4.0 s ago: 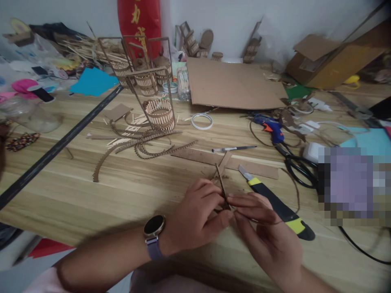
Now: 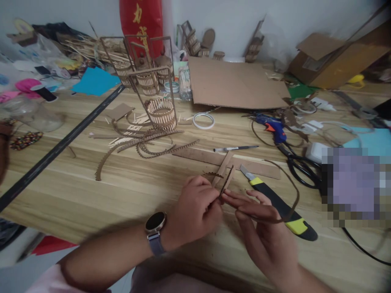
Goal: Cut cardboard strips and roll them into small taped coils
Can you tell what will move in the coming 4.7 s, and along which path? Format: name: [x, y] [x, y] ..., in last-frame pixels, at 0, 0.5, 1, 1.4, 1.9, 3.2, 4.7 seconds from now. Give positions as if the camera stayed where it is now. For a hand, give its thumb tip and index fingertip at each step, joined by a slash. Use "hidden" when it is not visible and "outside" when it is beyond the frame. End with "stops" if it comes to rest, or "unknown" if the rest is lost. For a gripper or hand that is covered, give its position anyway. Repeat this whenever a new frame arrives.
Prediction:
corrugated cardboard strip: [223, 189] [224, 186] [215, 174] [211, 168] [217, 174] [218, 176] [220, 181]
thin brown paper liner strip: [296, 201] [306, 195] [256, 162] [241, 151] [266, 164] [254, 166] [267, 169]
black and yellow utility knife: [281, 206] [281, 206] [268, 193] [257, 201] [253, 216] [261, 229] [255, 223]
left hand: [215, 199]/[212, 212] [224, 198]/[218, 212] [215, 184]/[209, 197] [211, 176]/[209, 187] [215, 184]/[212, 194] [219, 192]/[215, 197] [222, 194]/[224, 205]
right hand: [238, 210]/[237, 213] [240, 210]/[243, 212] [250, 184]/[255, 177] [243, 197]/[234, 180] [236, 210]/[224, 183] [237, 209]/[223, 200] [237, 212]/[220, 187]

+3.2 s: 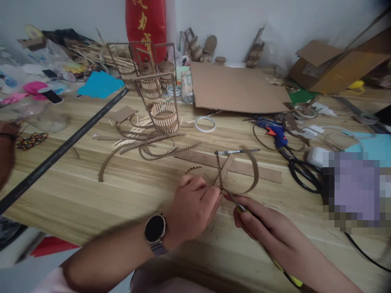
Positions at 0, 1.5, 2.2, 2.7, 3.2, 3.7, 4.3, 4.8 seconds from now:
corrugated cardboard strip: [220, 179] [222, 184] [221, 180] [222, 183] [229, 198] [231, 199] [229, 201] [228, 201]
thin brown paper liner strip: [255, 169] [268, 172] [268, 172] [248, 181] [284, 191] [279, 191] [274, 191] [271, 190]
black and yellow utility knife: [263, 232] [256, 226] [274, 221] [284, 204] stops
left hand: [221, 195]/[217, 200] [224, 197]/[226, 208] [220, 187]/[216, 203] [220, 191]/[217, 203] [237, 217]/[227, 220] [232, 215]/[229, 222] [232, 213]/[231, 224] [233, 219]/[231, 228]
right hand: [239, 212]/[224, 203] [239, 215]/[222, 190] [251, 217]/[238, 196] [240, 199]/[237, 187] [238, 211]/[234, 214] [239, 210]/[235, 214] [239, 212]/[235, 211] [235, 216]/[235, 217]

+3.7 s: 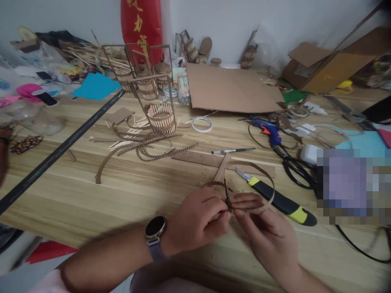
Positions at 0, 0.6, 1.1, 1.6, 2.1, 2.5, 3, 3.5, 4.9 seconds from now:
corrugated cardboard strip: [227, 197] [225, 199] [224, 198] [230, 192] [226, 197] [225, 202] [228, 194] [226, 190] [207, 169]
thin brown paper liner strip: [272, 187] [267, 188] [265, 187] [283, 201] [282, 193] [277, 190] [290, 195] [283, 193] [230, 153]
black and yellow utility knife: [278, 200] [278, 200] [278, 200] [278, 200] [278, 200] [278, 200] [278, 200] [278, 200] [259, 218]
left hand: [228, 212]/[226, 219] [228, 210]/[227, 221] [229, 216]/[227, 225] [240, 220]/[225, 220] [234, 219]/[225, 229] [233, 221]/[226, 232] [237, 213]/[225, 215] [223, 210]/[222, 223] [212, 181]/[207, 188]
right hand: [235, 207]/[231, 211] [235, 209]/[230, 209] [231, 213]/[231, 214] [235, 212]/[234, 213] [237, 216]/[233, 217] [239, 215]/[236, 220] [240, 214]/[235, 214] [237, 213]/[232, 215] [245, 213]/[226, 196]

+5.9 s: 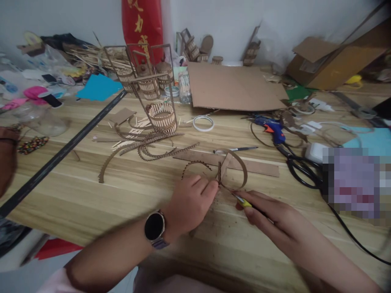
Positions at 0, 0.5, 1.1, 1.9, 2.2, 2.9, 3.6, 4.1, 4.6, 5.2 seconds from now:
corrugated cardboard strip: [218, 173] [214, 173] [223, 180] [223, 183] [225, 181] [226, 183] [231, 195] [233, 198] [236, 201] [220, 202]
thin brown paper liner strip: [244, 167] [237, 159] [261, 168] [259, 170] [245, 174] [251, 175] [264, 178] [267, 183] [273, 187] [248, 182]
black and yellow utility knife: [263, 215] [262, 225] [254, 214] [252, 215] [262, 225] [293, 211] stops
left hand: [217, 188]/[214, 191] [219, 188]/[215, 194] [226, 192]/[224, 201] [232, 193]/[233, 200] [225, 187]/[229, 198] [226, 191]/[222, 204] [239, 212]/[235, 215] [239, 215]/[235, 221] [240, 216]/[237, 223] [222, 188]/[214, 206]
right hand: [244, 206]/[226, 196] [239, 204]/[234, 215] [240, 212]/[223, 184] [241, 208]/[222, 184] [250, 209]/[229, 183] [237, 199]/[233, 189] [241, 205]/[238, 208] [241, 206]/[240, 213] [243, 209]/[245, 220] [234, 204]/[230, 202]

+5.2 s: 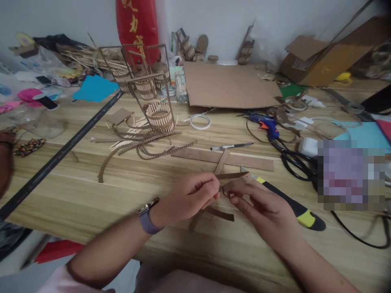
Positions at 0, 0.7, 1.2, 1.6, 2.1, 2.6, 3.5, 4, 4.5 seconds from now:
corrugated cardboard strip: [217, 195] [226, 192] [212, 177] [203, 174] [204, 177] [204, 175] [228, 191] [228, 193] [225, 190]
thin brown paper liner strip: [243, 176] [237, 175] [229, 170] [233, 169] [232, 172] [236, 172] [248, 179] [250, 188] [274, 190]
left hand: [218, 182]/[211, 200] [228, 190]/[226, 197] [231, 186]/[227, 193] [227, 186]/[223, 191] [229, 188]/[222, 197] [230, 191]/[217, 202] [232, 204]/[227, 210] [227, 209]/[223, 215] [227, 199]/[226, 206]
right hand: [230, 197]/[227, 195] [234, 189]/[234, 194] [227, 191]/[225, 191] [227, 194]/[222, 195] [230, 197]/[225, 201] [233, 195]/[229, 200] [237, 201]/[232, 201] [241, 201]/[238, 204] [237, 206]/[230, 205]

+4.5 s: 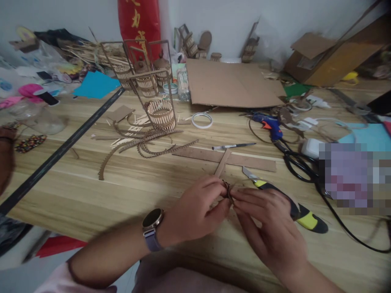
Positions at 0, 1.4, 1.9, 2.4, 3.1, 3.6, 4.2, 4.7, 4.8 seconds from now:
corrugated cardboard strip: [227, 190] [236, 183] [193, 138] [144, 140] hidden hidden hidden hidden hidden
thin brown paper liner strip: [278, 192] [273, 175] hidden hidden hidden hidden hidden hidden hidden
black and yellow utility knife: [287, 202] [287, 202] [287, 202] [287, 202] [275, 193] [298, 183] [314, 195] [314, 195] hidden
bunch of curled corrugated strips: [149, 144] [149, 144] [149, 144] [152, 148] [162, 141] [135, 152] [138, 149] stops
narrow flat cardboard strip: [219, 171] [219, 171] [219, 171] [219, 171] [219, 171] [219, 171] [215, 189] [221, 177] [220, 181]
left hand: [229, 200]/[228, 207] [227, 208]/[225, 216] [192, 166]/[195, 165] [150, 151]/[146, 134] [151, 146]/[154, 136] [168, 157]/[167, 139] [177, 150]/[181, 152] [214, 191]/[211, 180] [212, 192]/[211, 185]
right hand: [240, 206]/[233, 206] [271, 189]/[270, 196] unknown

